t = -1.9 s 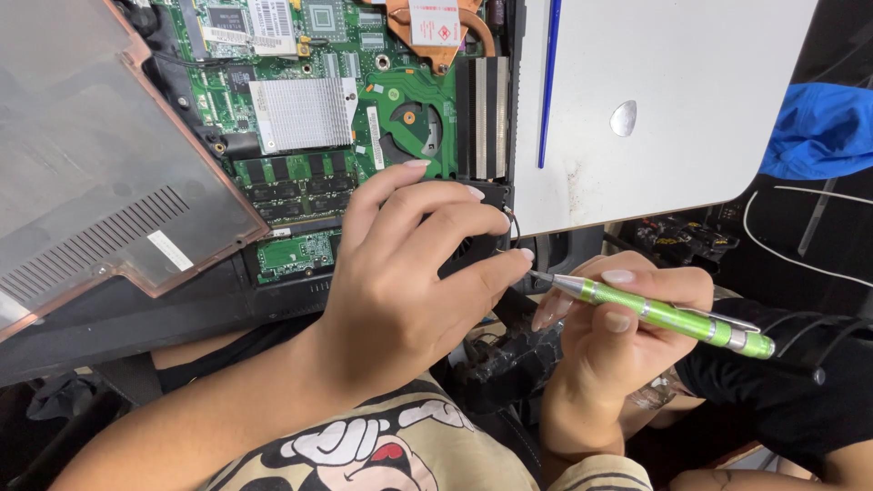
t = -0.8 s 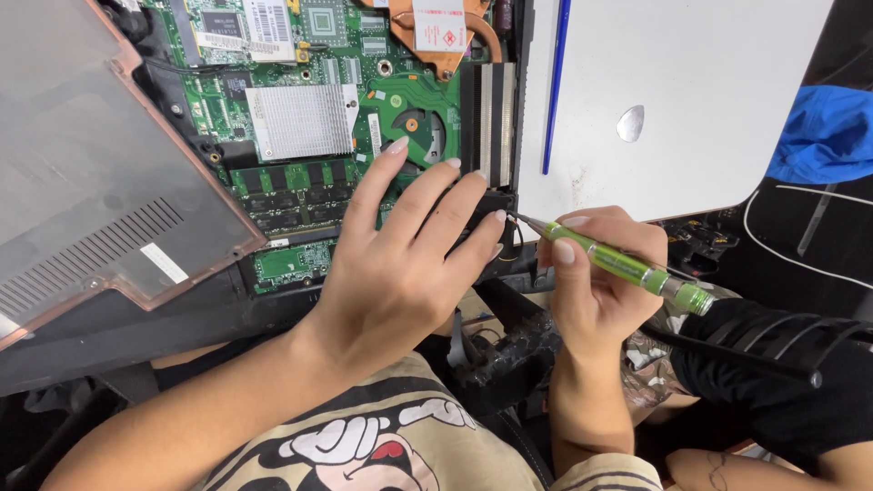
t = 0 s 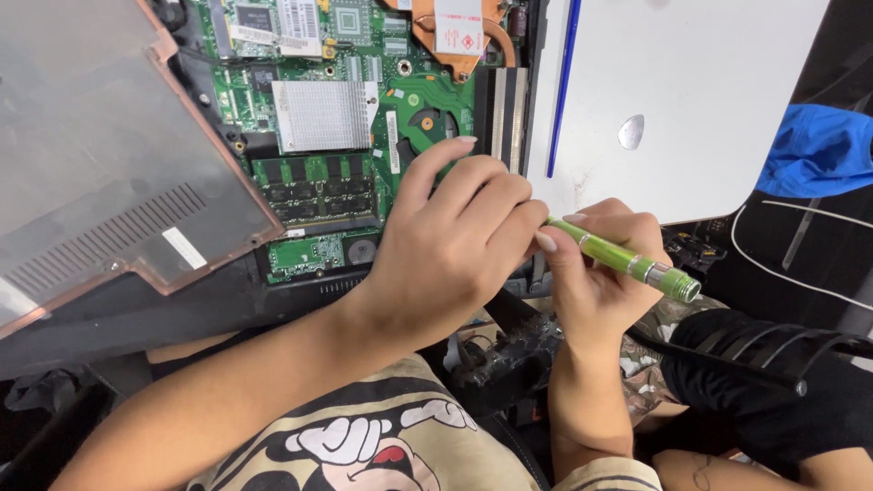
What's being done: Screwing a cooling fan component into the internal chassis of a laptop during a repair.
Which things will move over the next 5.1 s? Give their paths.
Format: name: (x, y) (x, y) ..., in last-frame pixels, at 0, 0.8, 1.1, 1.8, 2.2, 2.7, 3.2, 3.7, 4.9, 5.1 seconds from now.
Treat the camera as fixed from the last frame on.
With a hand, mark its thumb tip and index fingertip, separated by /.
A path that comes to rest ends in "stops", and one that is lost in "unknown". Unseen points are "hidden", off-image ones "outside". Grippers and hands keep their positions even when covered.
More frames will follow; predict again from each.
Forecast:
left hand: (541, 199)/(531, 220) (544, 204)/(541, 219) (543, 213)/(553, 203) (551, 205)/(547, 224) (566, 243)/(557, 207) (590, 253)/(552, 220) (568, 264)/(573, 209) (579, 254)/(567, 219) (472, 296)/(507, 216) (470, 292)/(505, 224)
right hand: (546, 231)/(585, 238) (555, 266)/(616, 242) (587, 255)/(607, 234) (564, 261)/(639, 252) (599, 261)/(635, 247) (582, 269)/(638, 250) (591, 254)/(647, 242) (589, 248)/(631, 234) (579, 255)/(621, 218) (589, 240)/(590, 229)

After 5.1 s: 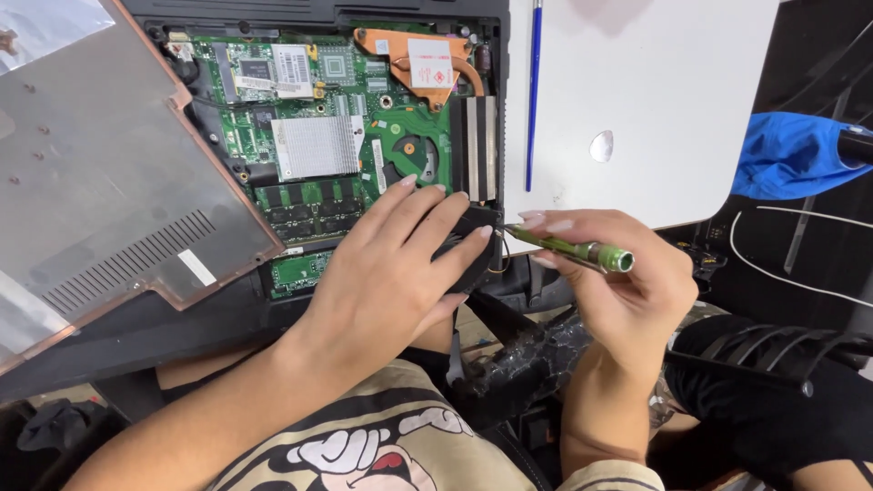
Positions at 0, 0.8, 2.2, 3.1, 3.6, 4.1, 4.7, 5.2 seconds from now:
green precision screwdriver: (569, 247) (568, 254) (565, 259) (568, 258) (565, 257) (567, 262) stops
left hand: (458, 300)/(483, 234) (456, 271)/(481, 226) (446, 279)/(475, 225) (443, 278)/(475, 226) (442, 255)/(475, 227) (455, 291)/(481, 231) (444, 264)/(475, 229) (458, 252)/(479, 230)
right hand: (555, 242)/(554, 232) (524, 253)/(553, 234) (543, 259)/(534, 249) (555, 273)/(573, 240) (524, 256)/(557, 244) (538, 269)/(545, 249) (543, 253)/(525, 259) (532, 251)/(534, 250)

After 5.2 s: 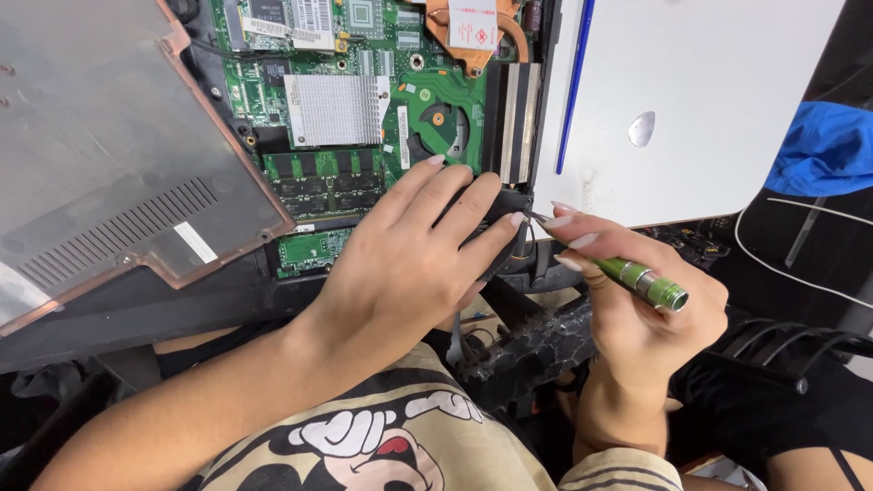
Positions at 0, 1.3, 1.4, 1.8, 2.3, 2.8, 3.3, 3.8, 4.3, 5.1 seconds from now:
green precision screwdriver: (614, 266) (616, 300) (617, 297) (634, 292) (692, 274) (669, 271) (658, 285) (646, 289) (635, 280) (706, 292)
left hand: (486, 239)/(511, 216) (477, 285)/(514, 217) (478, 283)/(513, 216) (478, 286)/(513, 218) (478, 287)/(517, 216) (478, 285)/(516, 216) (480, 284)/(513, 217) (481, 280)/(514, 216) (478, 278)/(516, 214) (476, 290)/(512, 217)
right hand: (575, 247)/(575, 244) (574, 250)/(584, 232) (563, 247)/(592, 224) (561, 232)/(601, 215) (612, 241)/(632, 225) (590, 242)/(614, 227) (592, 255)/(603, 237) (604, 252)/(578, 240) (599, 251)/(577, 234) (609, 237)/(646, 226)

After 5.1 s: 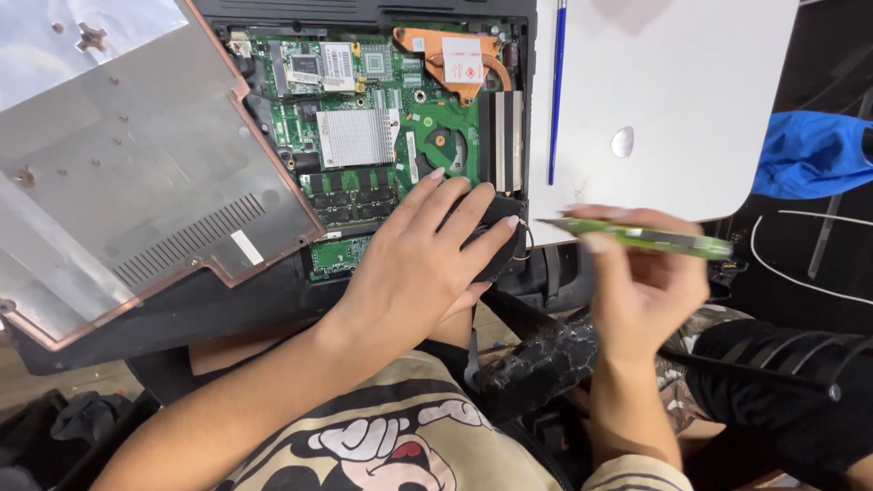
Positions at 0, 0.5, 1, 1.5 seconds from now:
green precision screwdriver: (637, 237) (702, 157) (679, 152) (729, 183)
black laptop cooling fan: (473, 240) (468, 258) (456, 291) (457, 286)
left hand: (481, 292)/(506, 220) (500, 301)/(508, 239) (501, 332)/(451, 295) (510, 316)/(443, 279)
right hand: (588, 229)/(618, 216) (676, 158)/(676, 170) (658, 140)/(670, 150) (527, 315)/(465, 260)

